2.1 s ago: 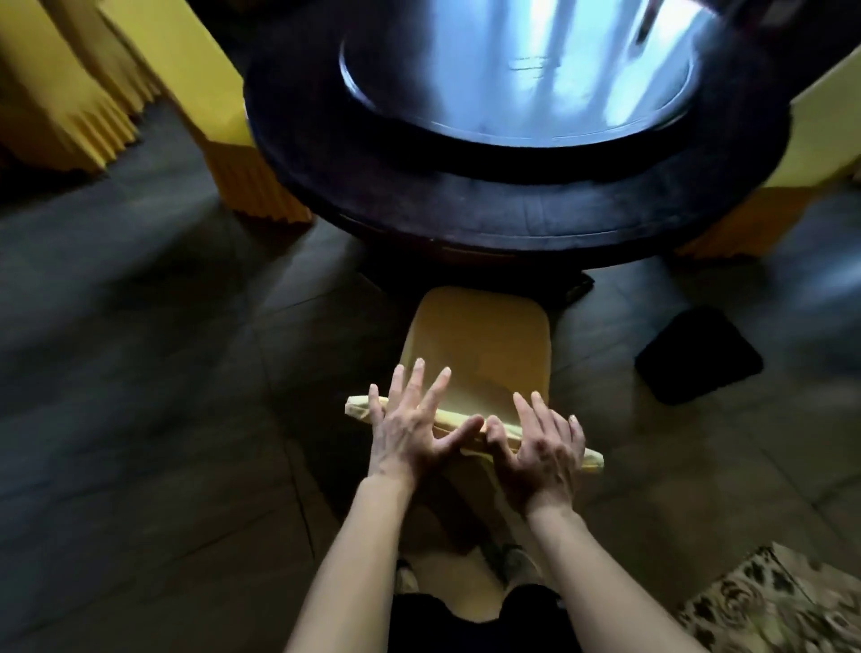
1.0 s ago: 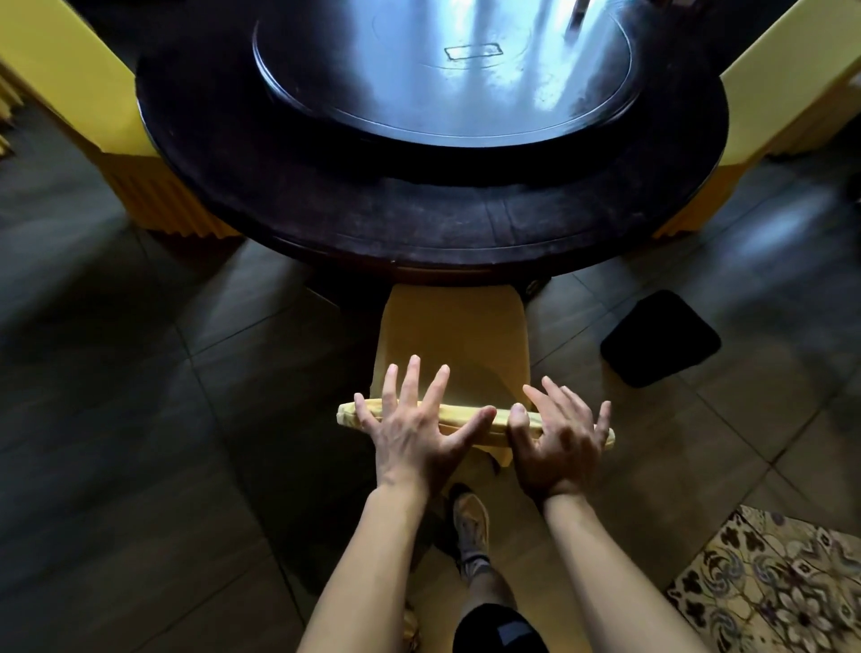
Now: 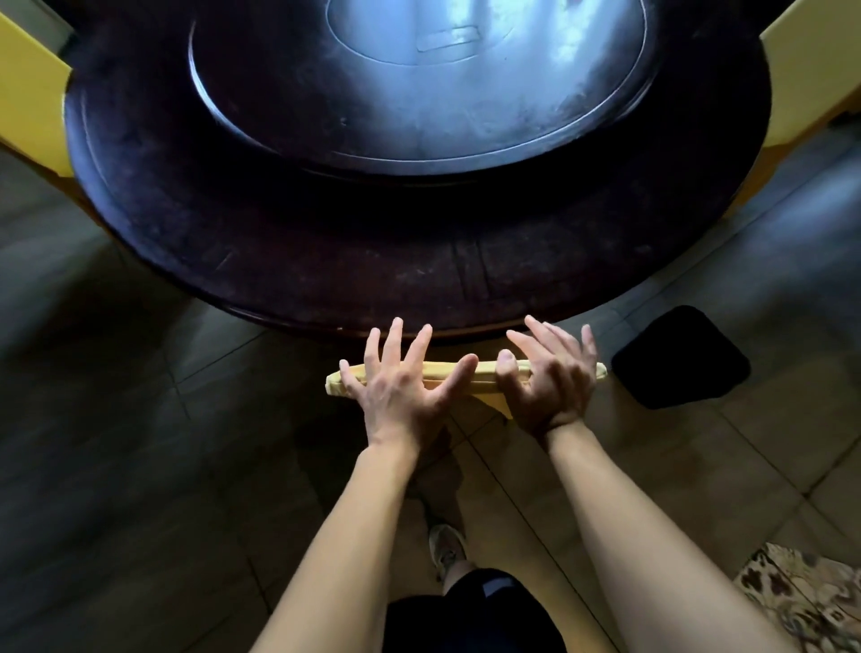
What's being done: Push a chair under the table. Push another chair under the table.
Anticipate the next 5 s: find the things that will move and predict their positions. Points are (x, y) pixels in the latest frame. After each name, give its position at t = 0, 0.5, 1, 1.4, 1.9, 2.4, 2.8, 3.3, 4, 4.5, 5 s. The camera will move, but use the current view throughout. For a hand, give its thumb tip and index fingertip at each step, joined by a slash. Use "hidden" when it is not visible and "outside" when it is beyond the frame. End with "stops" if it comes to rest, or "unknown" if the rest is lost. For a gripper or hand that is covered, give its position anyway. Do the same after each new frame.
pale yellow covered chair: (471, 377) (453, 398) (397, 397) stops
left hand: (469, 361)/(427, 326) (409, 344)/(392, 324) (70, 324)/(42, 298) outside outside outside outside outside outside outside outside
right hand: (508, 353)/(512, 340) (428, 326)/(449, 297) (140, 317)/(179, 269) outside outside outside outside outside outside outside outside

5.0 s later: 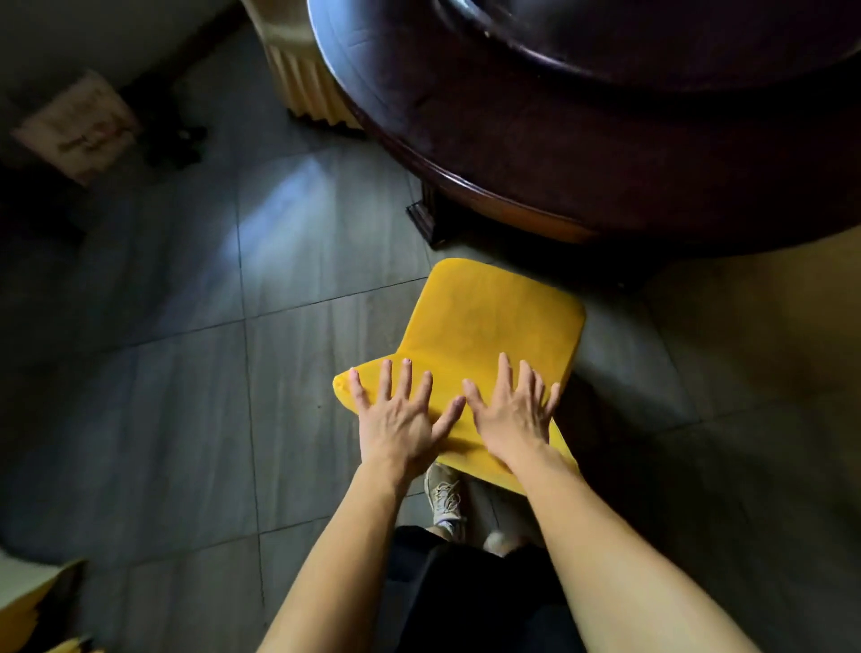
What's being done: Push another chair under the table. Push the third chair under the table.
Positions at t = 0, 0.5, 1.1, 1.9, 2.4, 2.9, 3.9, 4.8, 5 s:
golden yellow covered chair: (478, 370) (476, 377) (476, 377) (499, 312) (519, 276) (542, 255) (341, 268) stops
left hand: (460, 400)/(429, 375) (446, 426)/(426, 394) (457, 412)/(441, 378) (498, 320)/(482, 291) (528, 248)/(507, 243) (556, 210)/(531, 207) (501, 183)/(485, 154) outside outside
right hand: (469, 380)/(507, 354) (463, 426)/(504, 400) (478, 421)/(506, 402) (515, 324)/(541, 308) (544, 254)/(567, 244) (573, 215)/(594, 202) (530, 186)/(561, 165) outside outside

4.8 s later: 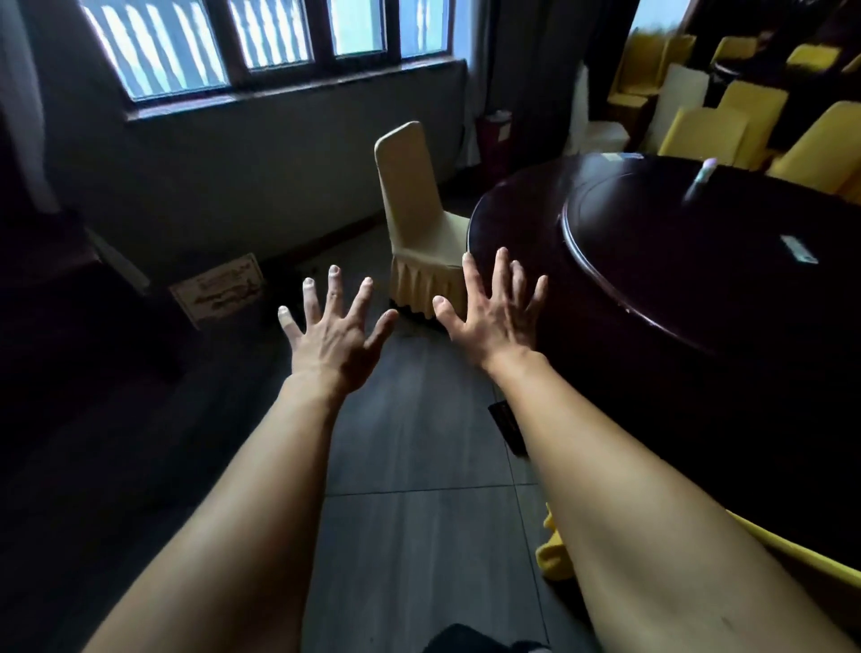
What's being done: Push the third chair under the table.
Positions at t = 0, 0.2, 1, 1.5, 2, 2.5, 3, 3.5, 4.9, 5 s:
left hand: (392, 313)/(368, 278) (334, 299)/(310, 265) (257, 198)/(240, 179) (241, 162)/(231, 150) (229, 123)/(223, 114) (274, 104)/(268, 97) (302, 94)/(298, 90) (322, 70)/(321, 68) (435, 99)/(448, 103) (428, 107)/(442, 111)
right hand: (438, 300)/(469, 257) (382, 281)/(411, 236) (291, 188)/(311, 161) (277, 158)/(297, 138) (272, 122)/(292, 107) (310, 100)/(327, 89) (334, 92)/(349, 85) (358, 77)/(373, 71) (440, 114)/(451, 120) (430, 121)/(438, 126)

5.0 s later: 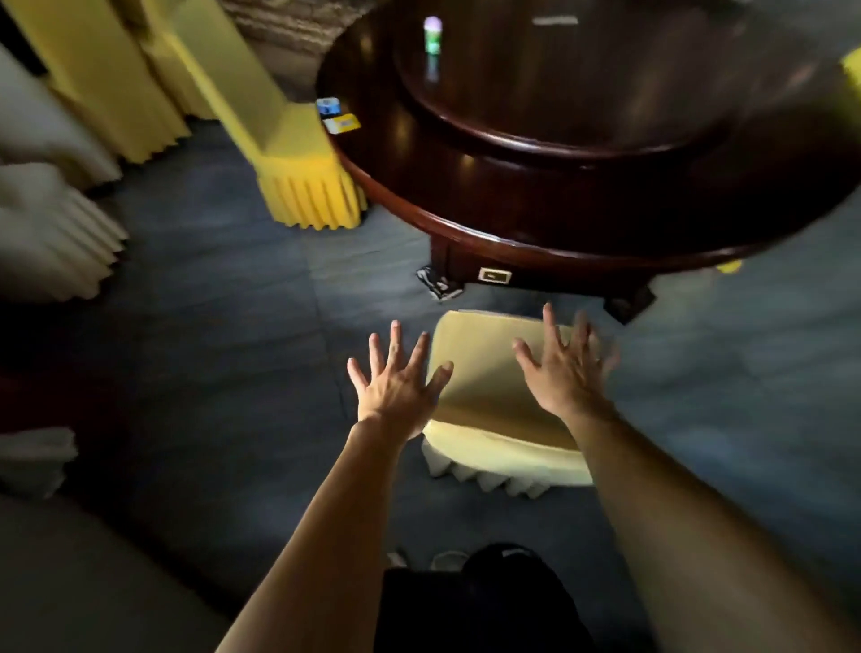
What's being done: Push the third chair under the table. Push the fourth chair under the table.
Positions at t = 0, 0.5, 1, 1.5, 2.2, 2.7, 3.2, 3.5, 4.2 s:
cream covered chair: (500, 411) (513, 414) (514, 402) (525, 362) (538, 318) (542, 298) (539, 298) (528, 289) (528, 289)
left hand: (448, 361)/(425, 329) (515, 432)/(490, 390) (537, 399)/(493, 363) (547, 336)/(510, 309) (562, 250)/(526, 233) (566, 228)/(528, 214) (520, 258)/(501, 247) (418, 226)/(396, 220) (44, 188)/outside
right hand: (518, 340)/(549, 306) (538, 428)/(577, 402) (543, 400)/(580, 377) (559, 339)/(587, 324) (576, 252)/(597, 241) (584, 227)/(597, 222) (562, 239)/(580, 231) (477, 228)/(497, 210) (111, 159)/(143, 130)

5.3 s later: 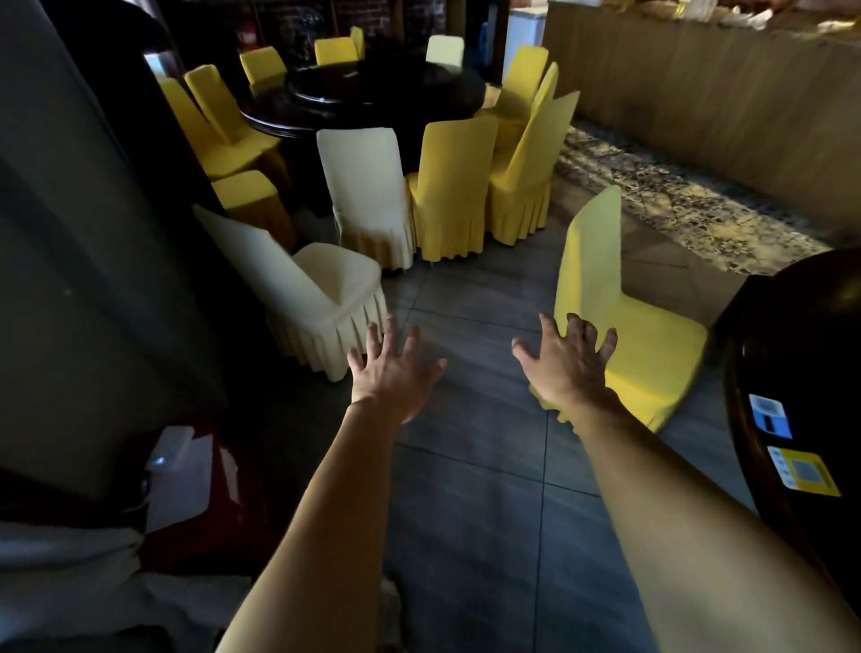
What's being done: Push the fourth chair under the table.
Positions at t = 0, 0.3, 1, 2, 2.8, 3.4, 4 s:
left hand: (442, 357)/(412, 320) (435, 302)/(414, 268) (466, 182)/(457, 167) (566, 156)/(568, 154) (594, 200)/(608, 207) (598, 203)/(612, 215) (611, 206)/(627, 219)
right hand: (518, 338)/(544, 317) (502, 297)/(529, 282) (507, 188)/(528, 185) (583, 188)/(603, 198) (589, 206)/(596, 229) (589, 214)/(601, 226) (604, 223)/(616, 233)

